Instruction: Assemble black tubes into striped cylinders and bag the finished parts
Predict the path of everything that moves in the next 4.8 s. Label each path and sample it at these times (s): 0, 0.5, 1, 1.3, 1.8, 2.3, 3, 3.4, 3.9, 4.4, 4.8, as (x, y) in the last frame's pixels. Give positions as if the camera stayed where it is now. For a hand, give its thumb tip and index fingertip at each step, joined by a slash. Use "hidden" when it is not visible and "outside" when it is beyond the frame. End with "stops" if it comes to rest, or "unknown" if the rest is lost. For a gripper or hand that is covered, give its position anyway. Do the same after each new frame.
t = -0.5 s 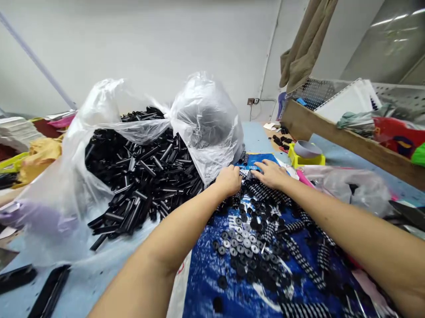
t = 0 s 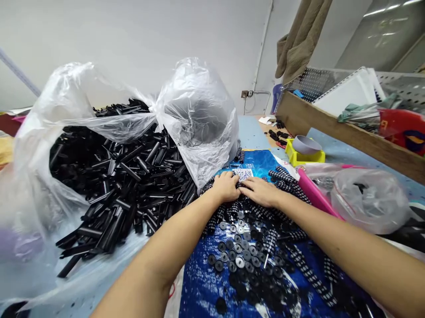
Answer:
heap of striped cylinders: (266, 205) (267, 217) (267, 229) (273, 228) (267, 234) (274, 229) stops
black tube: hidden hidden hidden hidden hidden hidden hidden (160, 272) outside outside outside
left hand: (241, 188)/(239, 180) (236, 181)/(232, 175) (244, 198)/(244, 191) (252, 214)/(251, 206) (254, 216)/(253, 211) (209, 196)/(211, 193) (180, 241)/(178, 248) (152, 290)/(153, 293) outside outside outside
right hand: (240, 192)/(240, 186) (260, 168)/(265, 162) (259, 195)/(260, 188) (245, 164)/(247, 160) (233, 159)/(236, 156) (243, 165)/(241, 162) (295, 305)/(280, 276) outside outside outside outside

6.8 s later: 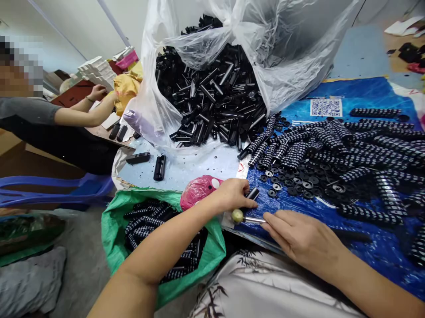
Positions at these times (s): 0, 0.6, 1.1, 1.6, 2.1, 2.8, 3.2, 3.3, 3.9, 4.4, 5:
small mallet with yellow tip: (289, 226) (312, 220) (312, 220) (312, 220) (312, 220) (312, 220) (312, 220) (312, 220) (315, 224) (303, 209) (297, 234)
striped cylinder: hidden hidden (304, 157) (291, 187) (315, 195) (297, 193) (293, 207) (294, 208) (252, 193) (248, 196) hidden
black tube: hidden (247, 150) (240, 146) (243, 173) (258, 179) (281, 187) (286, 193) (289, 194) (260, 185) (252, 192) hidden
left hand: (258, 206)/(247, 197) (231, 155)/(230, 163) (232, 155)/(231, 155) (240, 179)/(239, 177) (266, 179)/(261, 181) (313, 195)/(296, 196) (293, 183)/(292, 195) (301, 187)/(294, 191) (267, 193)/(262, 191) (259, 206)/(251, 201) (231, 223)/(228, 214)
right hand: (269, 225)/(261, 220) (296, 171)/(305, 163) (299, 165)/(307, 149) (309, 181)/(288, 183) (321, 169)/(291, 178) (286, 214)/(311, 167) (287, 218)/(307, 183) (289, 217)/(308, 187) (295, 224)/(292, 208) (288, 208)/(279, 200) (289, 234)/(282, 227)

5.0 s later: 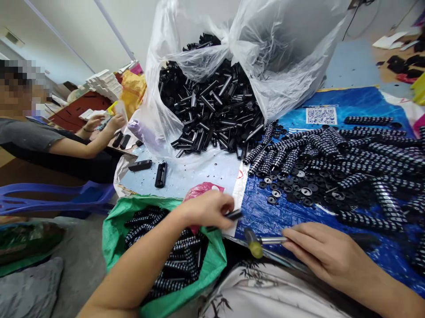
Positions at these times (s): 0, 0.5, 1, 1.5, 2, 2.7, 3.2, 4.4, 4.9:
small mallet with yellow tip: (296, 241) (301, 232) (312, 229) (312, 229) (312, 229) (312, 229) (312, 229) (290, 239) (300, 238)
striped cylinder: hidden hidden hidden (286, 167) (314, 207) (295, 209) (291, 219) (246, 208) hidden
black tube: hidden (197, 133) (204, 142) (232, 176) (268, 185) (280, 199) (286, 205) (252, 202) hidden
left hand: (231, 231)/(228, 221) (203, 140)/(203, 140) (211, 154)/(206, 160) (237, 176)/(232, 174) (280, 184)/(275, 192) (302, 200)/(294, 209) (308, 205)/(296, 202) (260, 215)/(248, 205) (208, 177)/(208, 183)
right hand: (289, 242)/(281, 234) (290, 231)/(286, 226) (290, 161)/(286, 167) (289, 171)/(277, 165) (323, 178)/(291, 184) (288, 230)/(312, 189) (281, 230)/(303, 197) (274, 237)/(270, 234) (293, 223)/(289, 214)

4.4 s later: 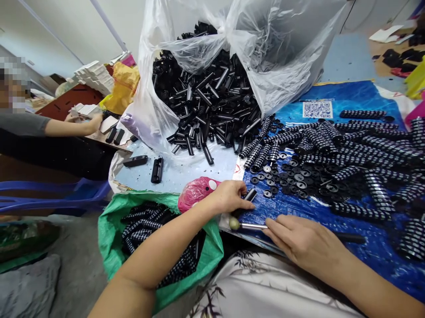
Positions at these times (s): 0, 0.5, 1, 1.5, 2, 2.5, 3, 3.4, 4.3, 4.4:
small mallet with yellow tip: (286, 231) (295, 229) (303, 227) (303, 227) (303, 227) (303, 227) (303, 227) (306, 229) (286, 229) (291, 228)
striped cylinder: hidden hidden (269, 154) (302, 196) (320, 199) (297, 202) (294, 207) (244, 192) (244, 202) (229, 214)
black tube: hidden (207, 153) (203, 152) (222, 162) (285, 189) (287, 193) (294, 192) (252, 186) (249, 196) (237, 206)
left hand: (257, 209)/(245, 199) (205, 171)/(205, 177) (203, 161)/(202, 157) (229, 157)/(229, 156) (307, 196)/(294, 196) (305, 198)/(297, 199) (311, 194)/(297, 191) (261, 195)/(257, 191) (253, 209)/(244, 199) (235, 223)/(232, 213)
right hand: (270, 229)/(266, 226) (289, 215)/(285, 207) (258, 158)/(262, 152) (304, 168)/(287, 173) (338, 167)/(305, 175) (288, 221)/(318, 183) (283, 216)/(307, 188) (294, 229)/(291, 215) (272, 231)/(266, 226) (286, 231)/(278, 224)

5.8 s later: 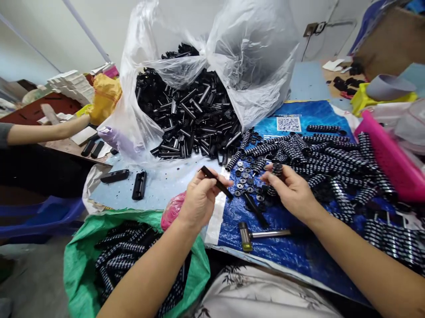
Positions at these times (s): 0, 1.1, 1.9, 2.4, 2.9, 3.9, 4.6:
small mallet with yellow tip: (286, 233) (286, 233) (286, 233) (297, 233) (278, 228) (290, 235) (290, 235)
striped cylinder: (274, 175) (274, 204) (266, 227) (226, 210) (227, 214) hidden hidden
black tube: (217, 183) (260, 206) (260, 214) (230, 205) (231, 207) hidden hidden
black tube: (256, 211) (256, 211) (256, 211) (256, 211) (256, 211) (256, 211) (252, 174)
left hand: (216, 182)/(214, 177) (286, 216)/(275, 212) (271, 209)/(270, 212) (236, 210)/(235, 204) (240, 221)/(232, 214) (248, 202)/(242, 207) (254, 181)/(252, 184)
right hand: (269, 174)/(265, 170) (271, 220)/(280, 179) (261, 242)/(273, 202) (280, 230)/(276, 222) (260, 222)/(251, 215) (247, 168)/(244, 169) (273, 166)/(270, 157)

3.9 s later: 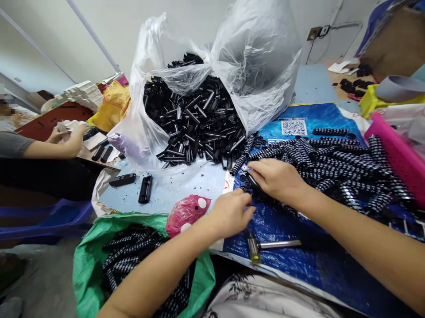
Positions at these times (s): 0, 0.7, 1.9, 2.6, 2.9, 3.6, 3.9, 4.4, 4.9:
small mallet with yellow tip: (297, 244) (297, 244) (297, 244) (297, 244) (297, 245) (305, 226) (284, 223) (292, 219) (298, 236)
striped cylinder: hidden (287, 167) (284, 217) (279, 228) (238, 209) (235, 217) (234, 216) (234, 224) hidden
black tube: (251, 180) (259, 179) (270, 210) (273, 230) (244, 204) (239, 212) (238, 211) (238, 215) hidden
left hand: (254, 207)/(248, 212) (260, 186)/(258, 189) (293, 219)/(278, 220) (282, 211)/(281, 216) (250, 212)/(246, 208) (246, 219)/(238, 217) (248, 221)/(238, 218) (248, 223)/(236, 214) (217, 205)/(214, 206)
right hand: (253, 173)/(250, 173) (280, 171)/(276, 161) (275, 243)/(295, 195) (274, 249)/(291, 201) (284, 245)/(280, 226) (291, 227)/(283, 217) (269, 226)/(260, 214) (275, 220)/(267, 209) (280, 233)/(278, 227)

